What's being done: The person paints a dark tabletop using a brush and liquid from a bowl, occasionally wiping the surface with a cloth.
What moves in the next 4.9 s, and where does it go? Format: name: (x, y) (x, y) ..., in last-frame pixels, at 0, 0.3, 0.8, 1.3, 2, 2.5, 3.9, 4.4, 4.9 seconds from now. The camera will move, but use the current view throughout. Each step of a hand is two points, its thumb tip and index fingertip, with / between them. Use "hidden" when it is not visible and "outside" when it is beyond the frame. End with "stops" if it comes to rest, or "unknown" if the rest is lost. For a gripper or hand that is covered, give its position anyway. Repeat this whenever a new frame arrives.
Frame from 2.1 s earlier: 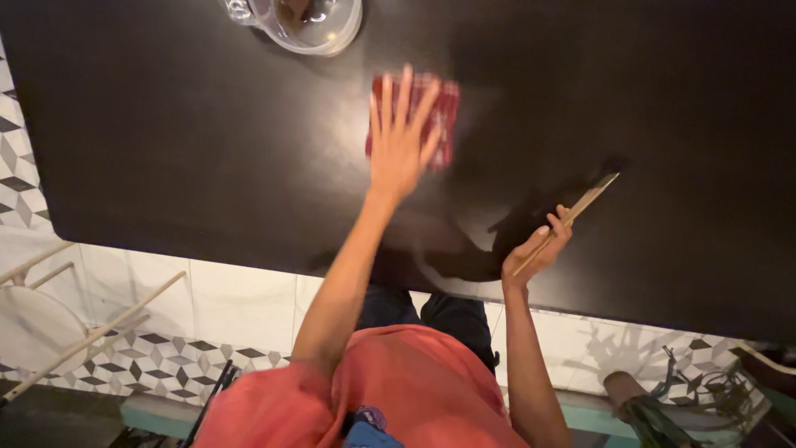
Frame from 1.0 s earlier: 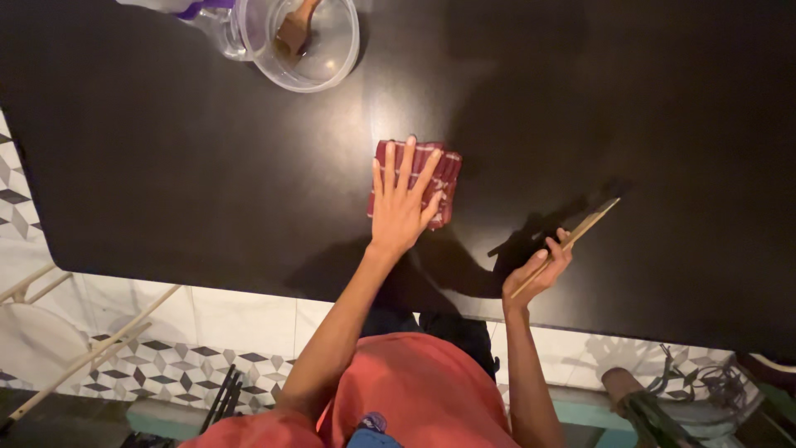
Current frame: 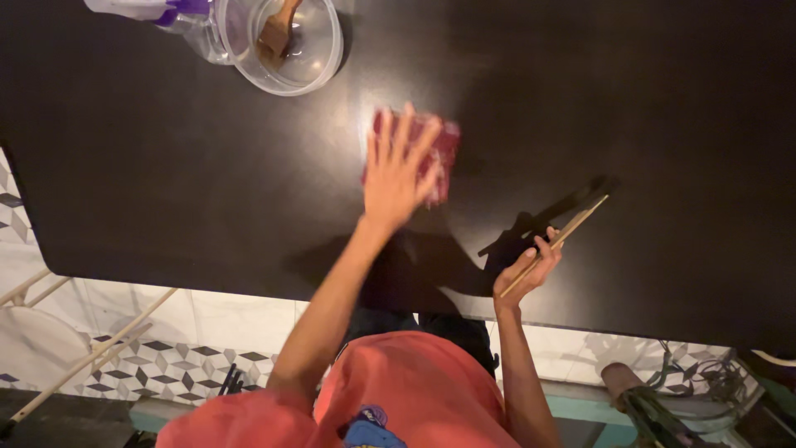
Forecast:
folded red plaid cloth: (413, 156) (411, 48) (395, 179) (397, 25) (368, 103) (462, 200) (498, 138) (420, 104) (548, 169)
long thin wooden paintbrush: (557, 243) (554, 243) (556, 241) (548, 239) (539, 247) (534, 249) (591, 244) (607, 242) (607, 231)
left hand: (437, 167)/(433, 124) (441, 44)/(427, 5) (422, 189)/(418, 146) (421, 16)/(405, 10) (394, 104)/(384, 60) (487, 218)/(489, 178) (527, 142)/(522, 99) (446, 105)/(427, 64) (570, 188)/(587, 142)
right hand: (532, 247)/(537, 238) (530, 247)/(533, 237) (531, 246)/(536, 235) (522, 244)/(528, 234) (515, 251)/(520, 241) (510, 255)/(516, 243) (568, 254)/(571, 240) (583, 250)/(586, 239) (581, 243)/(586, 232)

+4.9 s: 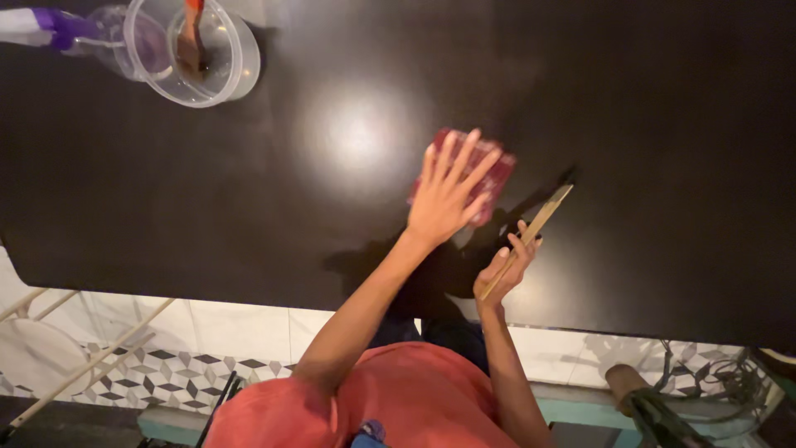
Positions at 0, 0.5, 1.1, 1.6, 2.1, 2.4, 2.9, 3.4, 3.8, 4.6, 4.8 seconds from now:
folded red plaid cloth: (464, 177) (407, 23) (415, 72) (481, 136) (519, 20) (488, 168) (462, 127) (309, 182) (398, 193) (318, 91) (325, 148)
long thin wooden paintbrush: (530, 235) (532, 232) (533, 220) (530, 221) (527, 223) (530, 224) (524, 236) (518, 244) (507, 253) (402, 211) (405, 203)
left hand: (489, 194)/(495, 150) (438, 16)/outside (443, 80)/(431, 29) (507, 148)/(512, 97) (551, 29)/outside (512, 183)/(520, 139) (489, 138)/(487, 93) (337, 179)/(313, 146) (416, 200)/(406, 163) (347, 96)/(327, 49) (353, 157)/(340, 110)
right hand: (505, 248)/(511, 236) (506, 242)/(512, 232) (508, 233)/(514, 221) (506, 232)/(512, 221) (501, 232)/(508, 221) (506, 234)/(513, 222) (500, 247)/(507, 233) (496, 253)/(504, 239) (487, 259)/(494, 246) (384, 222)/(387, 208) (385, 215)/(390, 202)

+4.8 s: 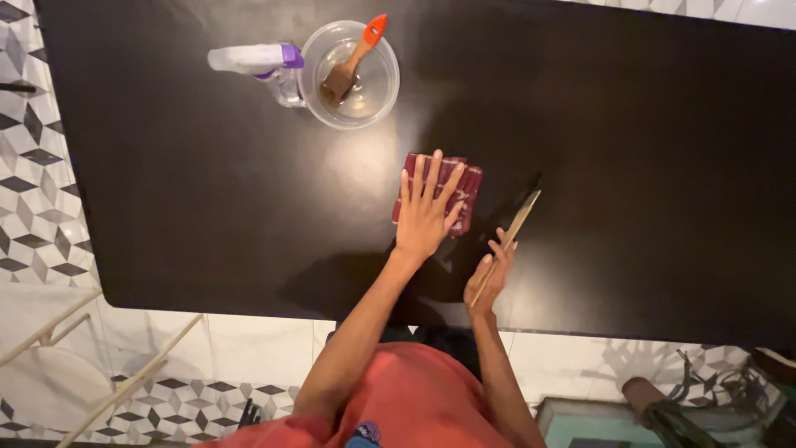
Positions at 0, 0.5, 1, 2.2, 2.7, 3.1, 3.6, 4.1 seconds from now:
folded red plaid cloth: (438, 194) (450, 25) (447, 202) (393, 250) stops
long thin wooden paintbrush: (507, 243) (505, 246) (496, 254) (349, 284) (278, 203) (300, 145) (241, 174) (200, 190)
left hand: (463, 202)/(461, 161) (481, 28)/outside (472, 213)/(472, 174) (349, 271)/(342, 251) (294, 184)/(283, 162) (310, 138)/(306, 127) (264, 156)/(265, 150) (224, 171)/(231, 169)
right hand: (487, 255)/(492, 242) (482, 258)/(486, 246) (477, 263)/(482, 251) (349, 293)/(354, 272) (385, 281)/(389, 244) (387, 277)/(389, 242) (382, 277)/(384, 241) (378, 277)/(380, 243)

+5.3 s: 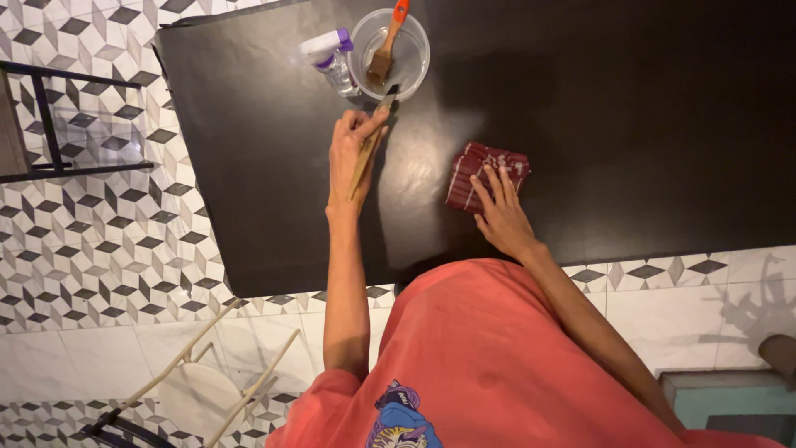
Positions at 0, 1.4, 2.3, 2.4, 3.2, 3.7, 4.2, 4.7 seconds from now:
folded red plaid cloth: (488, 178) (480, 163) (595, 198) (604, 201) (618, 194) (616, 198) (625, 198) (626, 197)
long thin wooden paintbrush: (372, 141) (352, 148) (465, 222) (486, 220) (509, 192) (528, 194) (500, 195) (485, 191)
left hand: (387, 133)/(388, 111) (369, 128)/(367, 120) (475, 208)/(473, 193) (493, 207)/(488, 191) (512, 186)/(501, 177) (535, 183)/(527, 172) (503, 184)/(495, 175) (487, 178)/(479, 171)
right hand: (477, 217)/(474, 177) (476, 178)/(491, 139) (601, 204)/(629, 179) (613, 203)/(655, 177) (614, 195)/(635, 165) stops

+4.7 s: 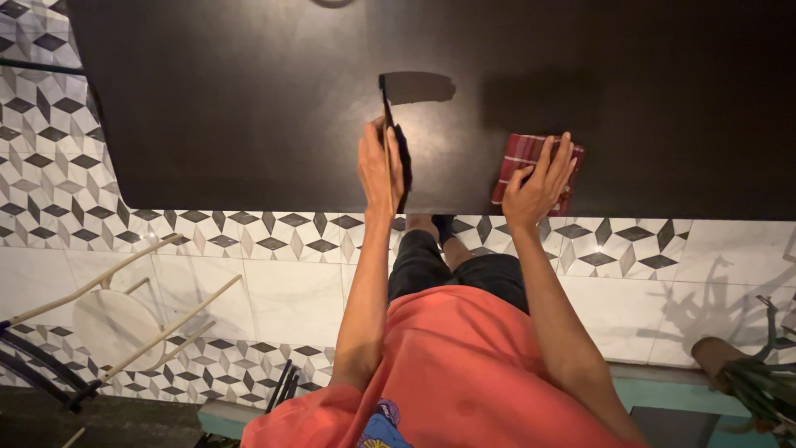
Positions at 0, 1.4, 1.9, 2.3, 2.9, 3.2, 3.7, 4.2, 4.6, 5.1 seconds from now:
long thin wooden paintbrush: (388, 146) (436, 149) (414, 156) (437, 157) (432, 136) (388, 141) (383, 139) (393, 155) (398, 162) (407, 170)
left hand: (389, 130)/(385, 122) (441, 137)/(437, 127) (418, 145)/(412, 134) (442, 146)/(437, 134) (437, 130)/(434, 120) (388, 129)/(385, 122) (385, 127)/(382, 118) (394, 140)/(391, 131) (401, 148)/(397, 138) (412, 156)/(409, 145)

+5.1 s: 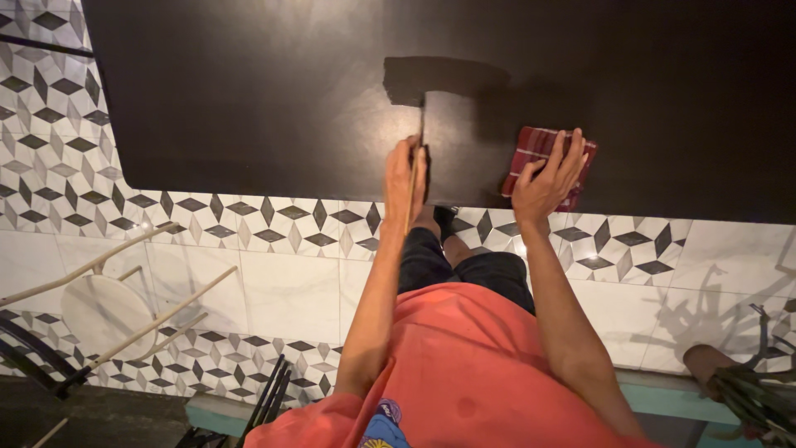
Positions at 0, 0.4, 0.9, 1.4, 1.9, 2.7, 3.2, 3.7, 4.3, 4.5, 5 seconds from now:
folded red plaid cloth: (550, 165) (550, 166) (549, 167) (549, 166) (549, 166) (550, 166) (551, 167) (553, 168) (577, 183) (583, 187) (587, 189)
long thin wooden paintbrush: (415, 164) (391, 165) (395, 174) (403, 181) (419, 190) (397, 185) (417, 168) (446, 159) (434, 158) (427, 157) (434, 150)
left hand: (422, 150)/(418, 140) (394, 152)/(388, 141) (397, 162)/(393, 151) (405, 167)/(399, 156) (425, 178)/(420, 167) (399, 174)/(394, 162) (424, 157)/(418, 145) (452, 147)/(447, 139) (440, 147)/(435, 136) (433, 145)/(428, 130) (440, 133)/(435, 125)
right hand: (543, 163)/(564, 131) (542, 163)/(563, 131) (541, 163)/(563, 131) (542, 164)/(563, 131) (543, 163)/(563, 131) (543, 162)/(565, 130) (544, 163)/(565, 131) (547, 164)/(568, 133) (572, 180)/(595, 150) (576, 182)/(600, 152) (582, 185)/(605, 155)

